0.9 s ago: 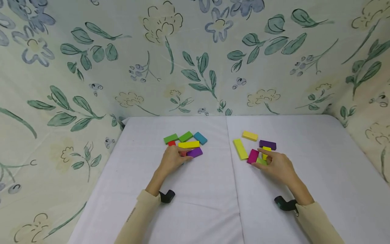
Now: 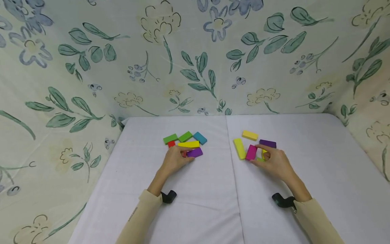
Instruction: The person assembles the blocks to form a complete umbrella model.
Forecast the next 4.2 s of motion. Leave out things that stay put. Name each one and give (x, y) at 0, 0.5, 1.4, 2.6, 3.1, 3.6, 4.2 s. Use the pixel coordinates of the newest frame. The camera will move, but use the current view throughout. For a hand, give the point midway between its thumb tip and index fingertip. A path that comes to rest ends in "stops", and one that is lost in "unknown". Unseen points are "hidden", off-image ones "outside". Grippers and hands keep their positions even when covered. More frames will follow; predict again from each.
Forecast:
magenta block: (251, 152) (224, 152) (218, 152) stops
bright purple block: (195, 153) (195, 153) (200, 157) (212, 165) (214, 167) (214, 170) (215, 171)
left hand: (196, 155) (196, 154) (202, 159) (214, 167) (215, 170) stops
right hand: (257, 156) (229, 154) (222, 153) stops

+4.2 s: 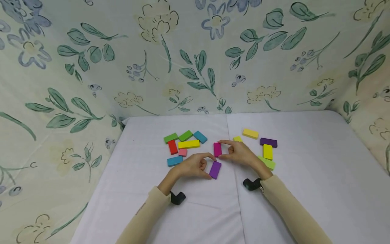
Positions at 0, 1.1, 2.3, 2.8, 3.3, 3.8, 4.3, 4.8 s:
left hand: (217, 170) (219, 166) (220, 165) (220, 167) (220, 160) stops
right hand: (221, 150) (223, 148) (222, 149) (222, 150) (222, 149) (222, 150) (242, 149) (271, 163)

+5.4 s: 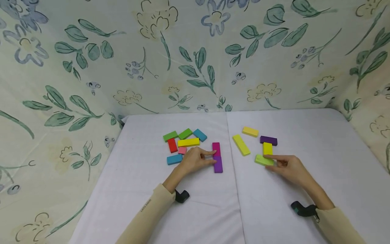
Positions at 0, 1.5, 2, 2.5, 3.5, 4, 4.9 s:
light green block: (264, 161) (260, 163) (259, 164) (255, 165) (218, 180) stops
right hand: (270, 163) (265, 165) (262, 166) (258, 167) (221, 183) stops

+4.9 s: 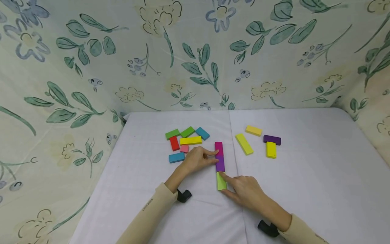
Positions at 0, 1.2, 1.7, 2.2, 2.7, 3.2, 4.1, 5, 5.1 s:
long lime-yellow block: (244, 144) (244, 144) (244, 144) (244, 144) (244, 143) (244, 142) (234, 140) (229, 139) (229, 139)
left hand: (221, 157) (222, 157) (222, 161) (224, 173) stops
right hand: (223, 183) (223, 183) (225, 182) (244, 160) (246, 145) (249, 145) (240, 140) (234, 139) (234, 139)

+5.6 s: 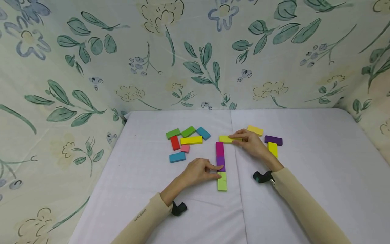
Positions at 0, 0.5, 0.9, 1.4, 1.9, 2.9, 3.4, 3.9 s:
left hand: (224, 173) (224, 173) (224, 173) (224, 173) (224, 173) (224, 173) (208, 146) (197, 140)
right hand: (235, 139) (235, 139) (234, 140) (234, 136) (225, 142) stops

